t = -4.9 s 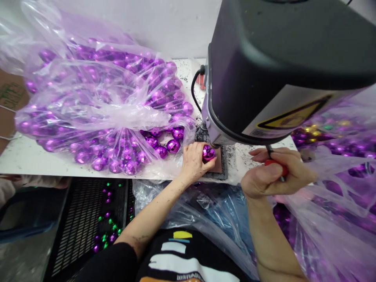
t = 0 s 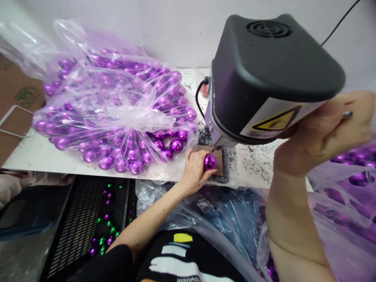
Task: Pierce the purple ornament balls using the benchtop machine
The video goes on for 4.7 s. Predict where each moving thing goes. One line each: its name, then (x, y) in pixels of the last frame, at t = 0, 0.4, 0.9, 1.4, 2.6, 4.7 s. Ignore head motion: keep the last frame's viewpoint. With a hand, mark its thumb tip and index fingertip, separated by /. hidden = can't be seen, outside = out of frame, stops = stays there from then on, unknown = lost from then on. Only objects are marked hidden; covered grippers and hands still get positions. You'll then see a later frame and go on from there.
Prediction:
drill press lever with red grip: (340, 118) (339, 113) (339, 107) hidden (285, 167) hidden
purple ornament ball: (210, 162) (207, 214) (207, 214) hidden hidden hidden
purple ornament ball: (176, 145) (177, 145) (179, 142) (202, 153) (210, 157) (209, 201)
left hand: (216, 171)/(212, 155) (184, 147)/(180, 139) (185, 149)/(180, 133) (207, 153)/(204, 146) (214, 161)/(211, 150) (207, 184)/(203, 163)
right hand: (343, 98)/(294, 109) (339, 101)/(299, 106) (354, 90)/(298, 104) (332, 66)/(304, 91) (274, 155)/(272, 157) (332, 71)/(297, 90)

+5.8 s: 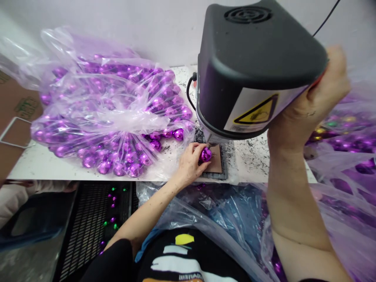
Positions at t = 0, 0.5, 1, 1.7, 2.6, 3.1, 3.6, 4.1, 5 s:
drill press lever with red grip: hidden hidden (301, 141) (275, 161) (260, 163) (329, 102) (326, 104) (319, 77) (321, 82)
purple ornament ball: (205, 155) (208, 153) (208, 153) (208, 154) (208, 153) (209, 176) hidden hidden hidden
purple ornament ball: (179, 135) (179, 135) (179, 135) (179, 135) (179, 135) (179, 135) (179, 136) (201, 153) (208, 154)
left hand: (208, 161)/(207, 146) (213, 158)/(209, 147) (212, 158)/(208, 147) (213, 158)/(209, 147) (213, 158)/(209, 149) (217, 185)/(215, 165) (179, 142)/(182, 132) (209, 159)/(204, 146) (211, 158)/(209, 147)

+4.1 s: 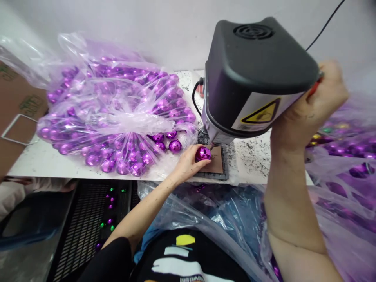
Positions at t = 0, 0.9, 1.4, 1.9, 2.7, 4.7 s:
drill press lever with red grip: (314, 86) (316, 91) (284, 156) (276, 160) (260, 160) (320, 88)
right hand: (312, 64)/(288, 91) (319, 65)/(293, 93) (269, 147)/(266, 148) (260, 152)/(255, 153) (258, 156)/(252, 151) (334, 70)/(293, 97)

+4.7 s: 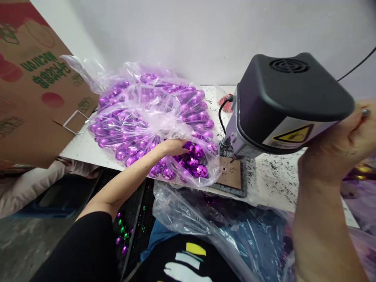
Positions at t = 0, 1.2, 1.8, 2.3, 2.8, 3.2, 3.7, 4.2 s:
drill press lever with red grip: (361, 116) (355, 107) hidden hidden hidden hidden (360, 106) (357, 108)
purple ornament ball: hidden (198, 171) (206, 151) (197, 140) (210, 153) (204, 164) (214, 166) (222, 163)
right hand: (375, 102)/(330, 120) (369, 92)/(324, 114) (370, 93)/(321, 113) (367, 91)/(324, 113) (366, 97)/(324, 114) (373, 98)/(328, 115) (373, 98)/(328, 114) (373, 94)/(327, 110)

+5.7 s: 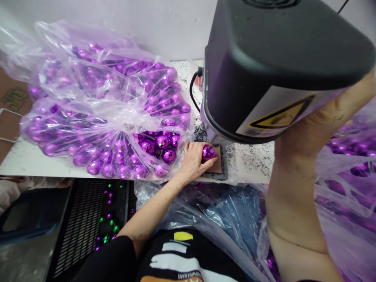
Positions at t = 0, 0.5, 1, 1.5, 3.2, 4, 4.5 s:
drill press lever with red grip: hidden (307, 154) (284, 165) (278, 168) hidden (362, 98) (362, 100)
purple ornament ball: hidden hidden hidden hidden hidden (171, 167) (186, 140)
left hand: (214, 158)/(209, 146) (212, 158)/(209, 147) (213, 158)/(210, 148) (213, 158)/(210, 150) (158, 147)/(168, 137) (184, 170)/(179, 156) (192, 138)/(186, 132)
right hand: (347, 58)/(300, 79) (293, 141)/(284, 139) (273, 156)/(266, 158) (265, 161)/(259, 158) (355, 89)/(302, 108) (367, 78)/(306, 99) (360, 79)/(309, 101)

